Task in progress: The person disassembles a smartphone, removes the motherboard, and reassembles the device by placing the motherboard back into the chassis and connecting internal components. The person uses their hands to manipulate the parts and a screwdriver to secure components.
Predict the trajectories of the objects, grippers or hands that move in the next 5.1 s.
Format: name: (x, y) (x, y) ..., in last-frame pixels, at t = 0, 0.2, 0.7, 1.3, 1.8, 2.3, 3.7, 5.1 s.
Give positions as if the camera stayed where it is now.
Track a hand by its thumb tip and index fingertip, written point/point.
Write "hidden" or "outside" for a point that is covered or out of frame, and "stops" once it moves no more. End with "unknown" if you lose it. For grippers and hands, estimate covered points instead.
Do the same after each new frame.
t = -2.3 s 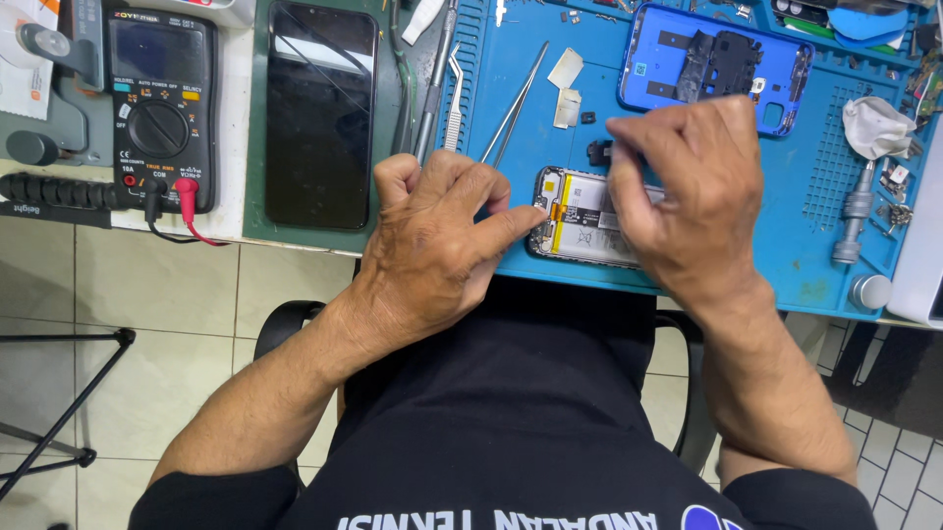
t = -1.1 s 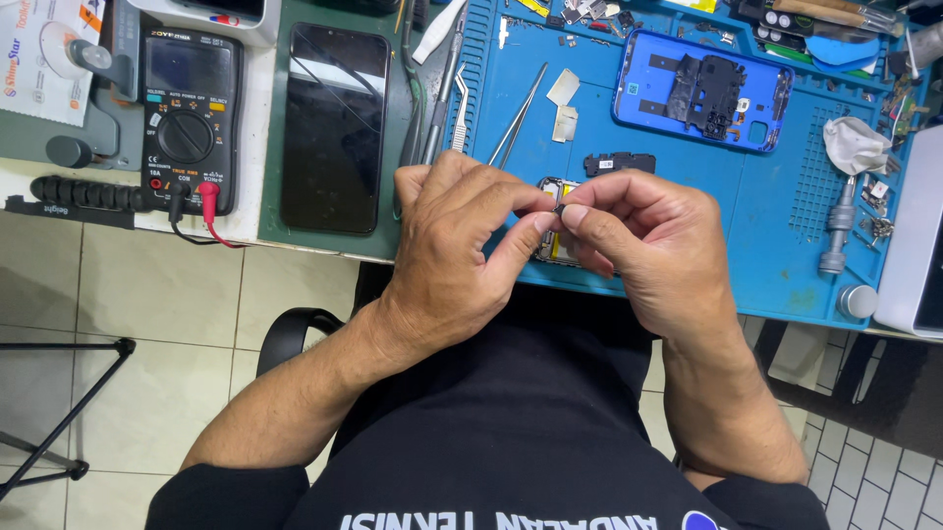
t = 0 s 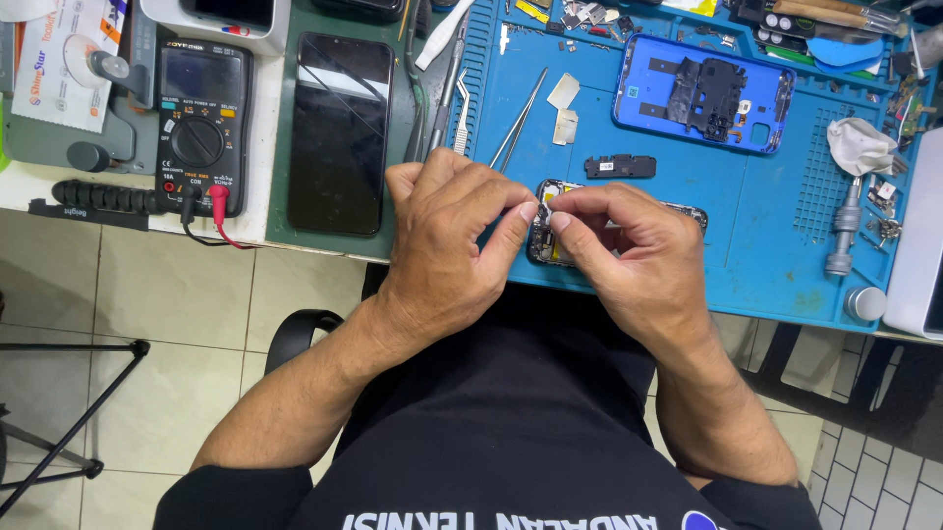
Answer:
left hand: (530, 202)/(526, 215) (516, 200)/(512, 208) (514, 207)/(511, 212) (517, 206)/(517, 211) (520, 207)/(519, 213) (526, 207)/(524, 214) (525, 212)/(519, 218) (526, 225)/(524, 231)
right hand: (556, 217)/(554, 206) (572, 208)/(560, 196) (535, 259)/(547, 207) stops

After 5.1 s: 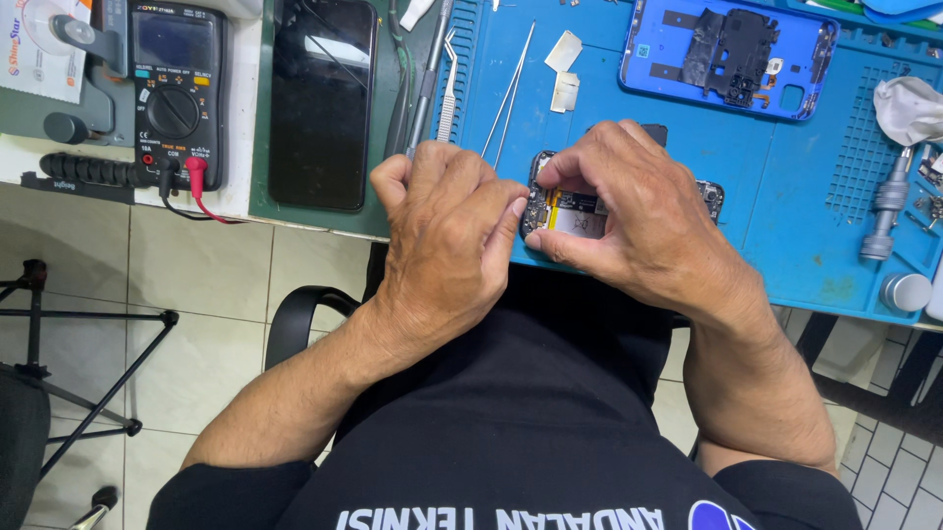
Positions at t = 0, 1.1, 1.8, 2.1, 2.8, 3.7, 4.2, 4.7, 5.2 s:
left hand: (515, 200)/(514, 207) (508, 215)/(528, 201) (490, 192)/(529, 199) (486, 194)/(531, 198) (484, 195)/(528, 201) (489, 205)/(530, 202) (484, 211)/(529, 203) (485, 202)/(529, 199) (488, 223)/(510, 225)
right hand: (529, 237)/(547, 186) (558, 240)/(550, 204) (573, 228)/(542, 216) (591, 223)/(556, 210) (558, 223)/(545, 211) (565, 240)/(536, 223) (565, 246)/(540, 230) (554, 253)/(535, 226) (571, 222)/(543, 207)

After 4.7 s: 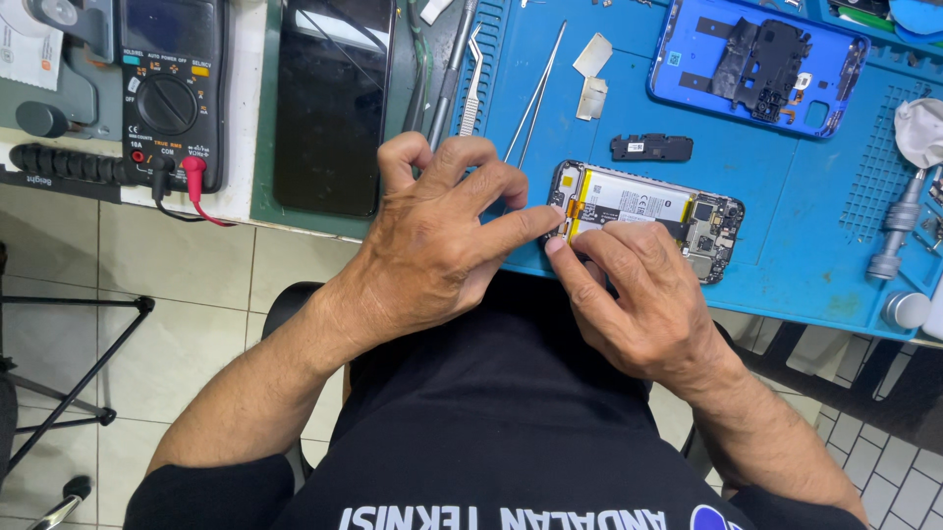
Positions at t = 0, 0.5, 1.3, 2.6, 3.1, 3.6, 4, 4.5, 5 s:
left hand: (506, 214)/(555, 215) (514, 241)/(534, 241) (536, 247)/(551, 240) (548, 243)/(547, 244) (540, 251)/(543, 245) (531, 254)/(541, 247) (515, 224)/(557, 204) (525, 213)/(556, 205) (490, 187)/(524, 164)
right hand: (577, 270)/(558, 241) (595, 238)/(568, 222) (598, 237)/(575, 221) (607, 245)/(578, 233) (599, 252)/(571, 237) (594, 253)/(568, 235) (607, 246)/(570, 226) (674, 149)/(683, 132) (685, 162)/(693, 160)

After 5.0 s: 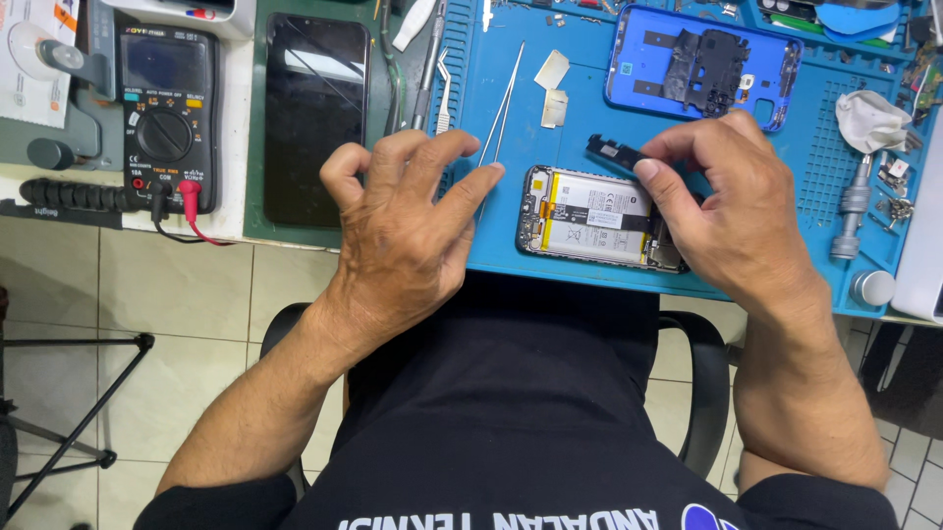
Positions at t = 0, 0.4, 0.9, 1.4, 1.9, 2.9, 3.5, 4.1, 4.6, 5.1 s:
silver precision screwdriver: (853, 208) (853, 208) (874, 190) (845, 216) (817, 132) (700, 115) (637, 220) (632, 241) stops
left hand: (465, 192)/(494, 168) (449, 172)/(488, 148) (465, 168)/(502, 145) (464, 163)/(498, 139) (471, 168)/(491, 142) (487, 184)/(493, 158) (500, 240)/(523, 224) (495, 224)/(530, 215) (479, 212)/(510, 209) (463, 226)/(492, 235)
right hand: (645, 160)/(653, 158) (904, 138)/(909, 109) (855, 196)/(903, 175) (819, 202)/(847, 171) (757, 128)/(829, 102) (656, 114)/(709, 90) (607, 213)/(652, 195) (604, 233)/(645, 220) stops

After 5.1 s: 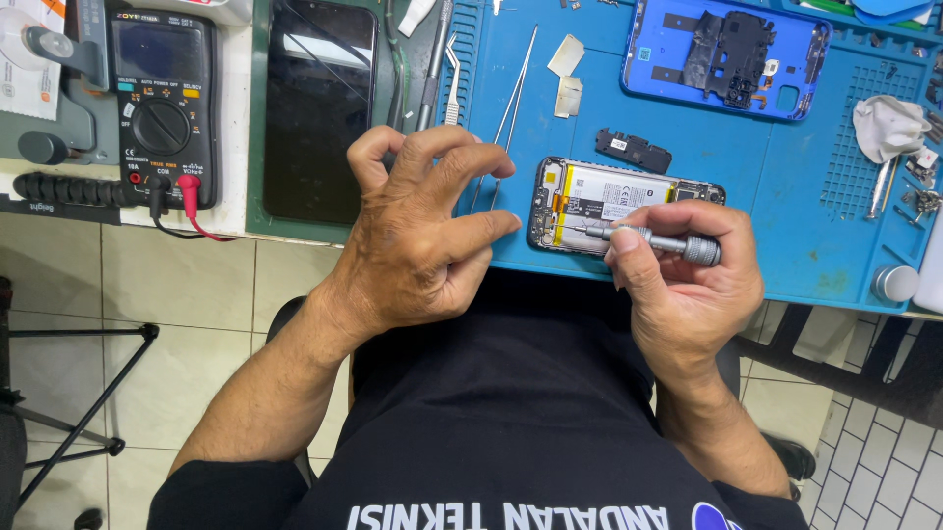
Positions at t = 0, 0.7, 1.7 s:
left hand: (475, 224)/(505, 234) (481, 223)/(515, 226) (511, 234)/(532, 237)
right hand: (623, 227)/(662, 222) (606, 232)/(642, 224) (602, 233)/(640, 223)

